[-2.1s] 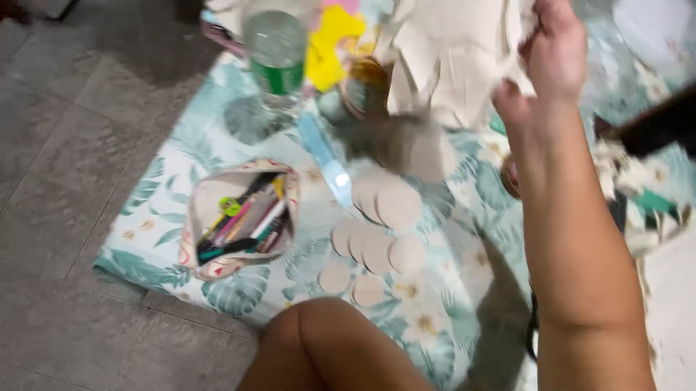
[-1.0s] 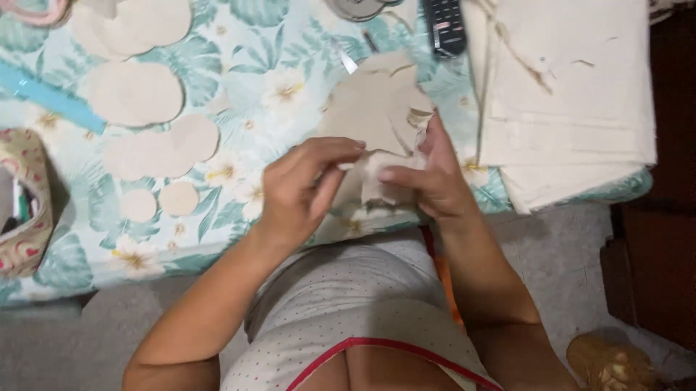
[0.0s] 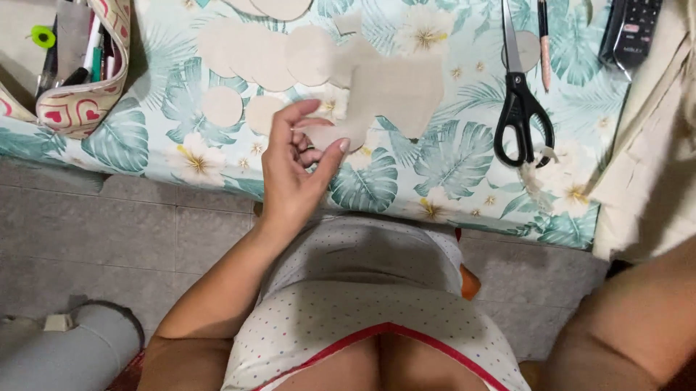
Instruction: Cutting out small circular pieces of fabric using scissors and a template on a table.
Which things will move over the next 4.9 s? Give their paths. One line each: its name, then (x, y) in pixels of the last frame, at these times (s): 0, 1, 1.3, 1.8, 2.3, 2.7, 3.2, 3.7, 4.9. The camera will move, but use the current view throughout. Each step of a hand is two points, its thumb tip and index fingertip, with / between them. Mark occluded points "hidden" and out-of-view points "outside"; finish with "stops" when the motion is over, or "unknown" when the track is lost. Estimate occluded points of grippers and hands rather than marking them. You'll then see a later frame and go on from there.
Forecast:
long cream fabric strip: (386, 92) (404, 121) (406, 116) (415, 130) (408, 107) (419, 101) stops
pink and black pencil: (544, 41) (562, 29) (582, 71) (415, 47) (484, 64) (534, 77) (516, 120) (438, 146) (540, 116)
small gray circle template: (522, 51) (522, 51) (522, 51) (522, 51) (517, 65) (513, 75) (453, 130) (398, 155) (402, 155)
left hand: (344, 138)/(313, 100) (421, 208)/(412, 207) (407, 208)/(403, 209) (405, 210)/(408, 209) (376, 197)/(384, 190) (372, 179)/(381, 175) (368, 190)/(375, 187) (361, 188)/(371, 184) (391, 187)/(389, 166)
right hand: (621, 114)/(674, 42) (568, 66)/(571, 47) (564, 25)/(548, 25) (420, 41)/(429, 52) unknown

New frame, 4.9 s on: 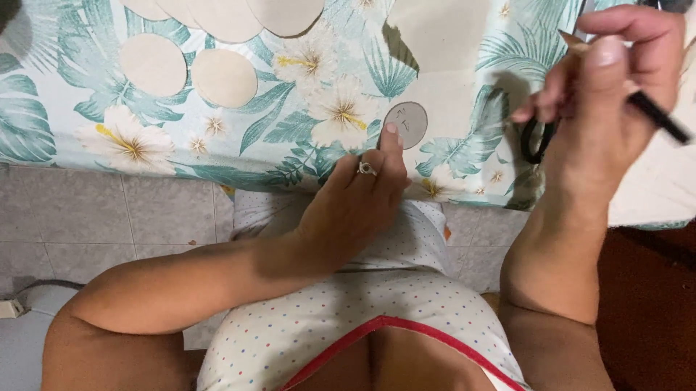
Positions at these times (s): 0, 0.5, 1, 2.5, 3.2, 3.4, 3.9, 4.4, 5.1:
pink and black pencil: (625, 87) (471, 114) (466, 121) (469, 123) (508, 129) (494, 112) (422, 119) (425, 100) (470, 153)
left hand: (395, 168)/(392, 141) (362, 183)/(381, 162) (355, 183)/(376, 169) (369, 171)/(385, 156) (412, 176)/(399, 140) (428, 184)/(397, 140) (426, 188)/(403, 144) (429, 189)/(398, 137) (363, 144)/(408, 123)
right hand: (607, 45)/(584, 33) (405, 147)/(438, 118) (401, 150)/(434, 124) (423, 142)/(437, 122) (484, 113)/(461, 85) (465, 104)/(476, 84) (396, 133)/(392, 139) (398, 115)/(391, 112) (450, 144)/(448, 136)

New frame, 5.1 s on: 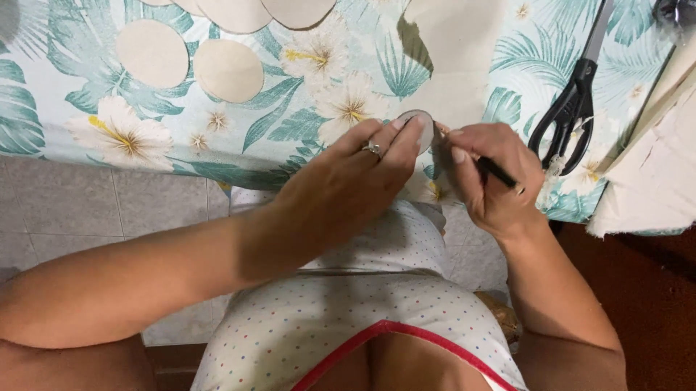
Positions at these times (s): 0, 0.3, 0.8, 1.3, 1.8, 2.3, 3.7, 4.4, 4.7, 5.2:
long cream fabric strip: (455, 60) (455, 60) (455, 60) (455, 60) (455, 60) (455, 60) (455, 60) (455, 60) (478, 59) (466, 54)
pink and black pencil: (481, 159) (446, 186) (414, 185) (428, 165) (463, 125) (434, 110) (559, 114) stops
small gray circle template: (414, 130) (414, 130) (414, 130) (414, 130) (414, 130) (414, 130) (446, 153) (521, 135) stops
black-handled scissors: (583, 74) (583, 74) (583, 74) (583, 74) (583, 74) (583, 74) (570, 90) (515, 213) (478, 234) (464, 202)
left hand: (371, 146)/(419, 126) (374, 126)/(397, 140) (407, 127)/(391, 149) (400, 118)/(389, 143) (407, 173)/(417, 147) (409, 176)/(406, 155) (442, 126)/(435, 142) (427, 130)/(413, 112) (461, 129)/(486, 89) (450, 156)/(475, 96)
right hand: (461, 149)/(459, 140) (441, 165)/(436, 163) (400, 169)/(407, 163) (408, 153)/(411, 144) (443, 128)/(437, 125) (414, 119)/(410, 114) (559, 152)/(595, 123) (494, 262)/(495, 218) (476, 284)/(462, 253) (465, 243)/(449, 215)

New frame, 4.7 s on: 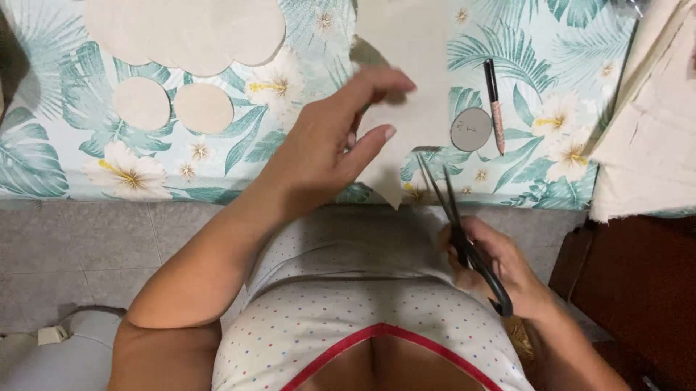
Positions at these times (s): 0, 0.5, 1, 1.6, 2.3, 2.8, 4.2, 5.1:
small pointed fabric piece with traced circle: hidden hidden hidden hidden (340, 163) (316, 128) hidden hidden
pink and black pencil: (494, 106) (494, 106) (494, 106) (494, 106) (494, 106) (494, 106) (528, 88) (406, 106)
small gray circle template: (471, 129) (471, 129) (471, 129) (471, 129) (471, 129) (471, 129) (491, 117) (379, 138)
black-handled scissors: (456, 228) (429, 198) (429, 200) (423, 200) (458, 176) (562, 75) stops
left hand: (391, 129)/(406, 91) (390, 155)/(404, 98) (385, 161)/(400, 100) (381, 188)/(405, 116) (354, 173)/(377, 95) (313, 105)/(325, 53) (367, 165)/(365, 71) (361, 173)/(366, 74)
right hand: (455, 277)/(442, 249) (428, 237)/(416, 211) (424, 238)/(412, 214) (429, 243)/(411, 215) (446, 205)/(459, 169) (559, 120)/(568, 99) (485, 123)/(515, 98) (385, 113)/(403, 115)

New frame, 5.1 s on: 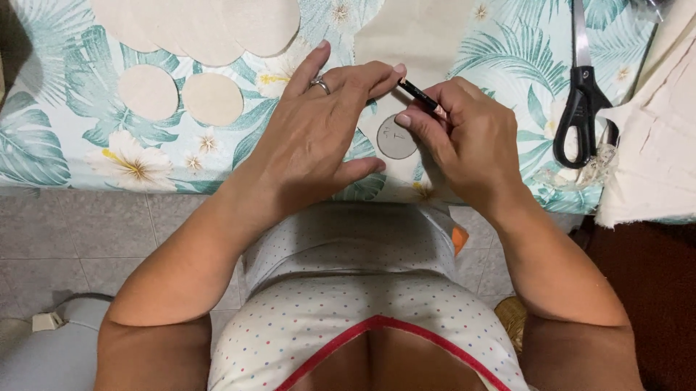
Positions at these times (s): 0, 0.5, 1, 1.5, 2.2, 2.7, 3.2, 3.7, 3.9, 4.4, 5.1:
pink and black pencil: (433, 105) (432, 106) (434, 107) (434, 106) (434, 114) (433, 120) (406, 120) (437, 98) (455, 109) (452, 177) (426, 175)
left hand: (377, 171)/(391, 70) (377, 173)/(392, 71) (374, 171)/(393, 71) (376, 173)/(392, 72) (382, 167)/(398, 142) (385, 181)/(398, 153) (386, 176)/(395, 148) (380, 174)/(391, 141) (384, 170)/(393, 141) (381, 144)/(352, 171) (389, 131)/(369, 156)
right hand: (405, 111)/(422, 114) (400, 115)/(419, 116) (401, 116)/(417, 114) (405, 115)/(422, 116) (473, 77)/(469, 96) (418, 127)/(408, 118) (382, 134)/(389, 145) (412, 103)/(407, 98) (434, 110)/(429, 103) (448, 170)/(438, 176) (404, 163)/(406, 164)

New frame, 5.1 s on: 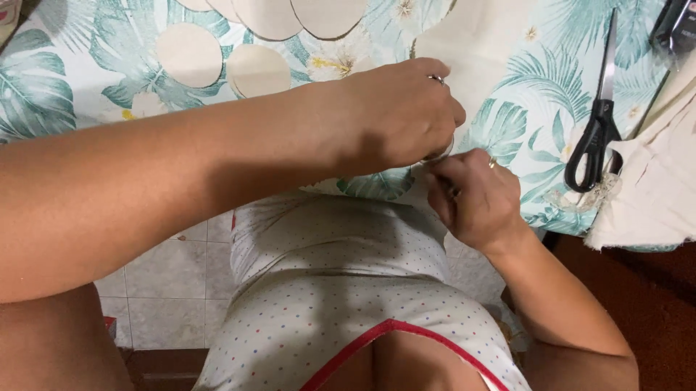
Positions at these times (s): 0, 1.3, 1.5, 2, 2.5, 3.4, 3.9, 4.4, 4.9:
long cream fabric strip: (468, 60) (468, 60) (468, 60) (468, 60) (468, 60) (485, 69) (496, 66) (501, 66) (514, 119)
pink and black pencil: (446, 182) (595, 76) stops
small gray circle template: (439, 148) (439, 148) (438, 150) (531, 117) (531, 117) (531, 117) (531, 117) (531, 117) hidden
black-handled scissors: (601, 112) (601, 112) (601, 112) (607, 113) (600, 108) (488, 205) (483, 195) (471, 198) (469, 188)
left hand: (429, 135)/(402, 157) (383, 96)/(375, 88) (406, 123)/(396, 110) (461, 119)/(450, 86) (497, 100)/(523, 79) (483, 156)/(530, 65) (481, 165)/(530, 79) (475, 169)/(525, 84) (469, 183)/(524, 101)
right hand: (436, 169)/(438, 170) (419, 160)/(470, 119) (424, 157)/(467, 133) (589, 153)/(636, 141) (611, 162)/(659, 119) (487, 248)/(467, 204) (524, 234)/(458, 203) (468, 236)/(456, 202) (463, 232)/(456, 199)

